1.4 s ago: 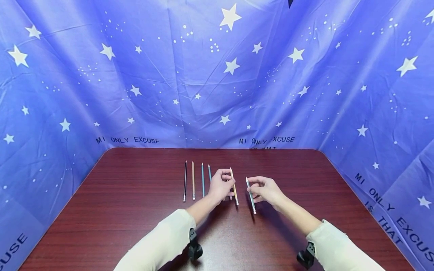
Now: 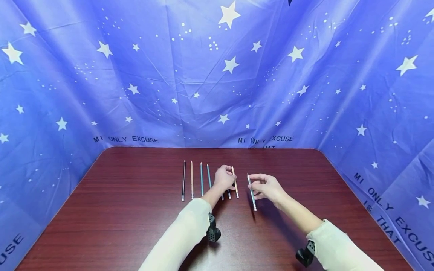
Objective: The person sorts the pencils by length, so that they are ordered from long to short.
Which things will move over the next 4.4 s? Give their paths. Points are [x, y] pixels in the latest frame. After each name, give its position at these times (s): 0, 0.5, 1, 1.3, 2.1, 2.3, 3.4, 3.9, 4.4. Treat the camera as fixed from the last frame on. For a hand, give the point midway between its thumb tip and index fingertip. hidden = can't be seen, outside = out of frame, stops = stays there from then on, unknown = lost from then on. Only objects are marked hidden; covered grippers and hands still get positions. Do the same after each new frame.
light blue pencil: [252, 192] [253, 191] [254, 189] [254, 188] [251, 184] [250, 183] [247, 183] stops
right hand: [254, 183] [254, 182] [256, 181] [256, 180] [252, 176] [252, 175] [248, 177] stops

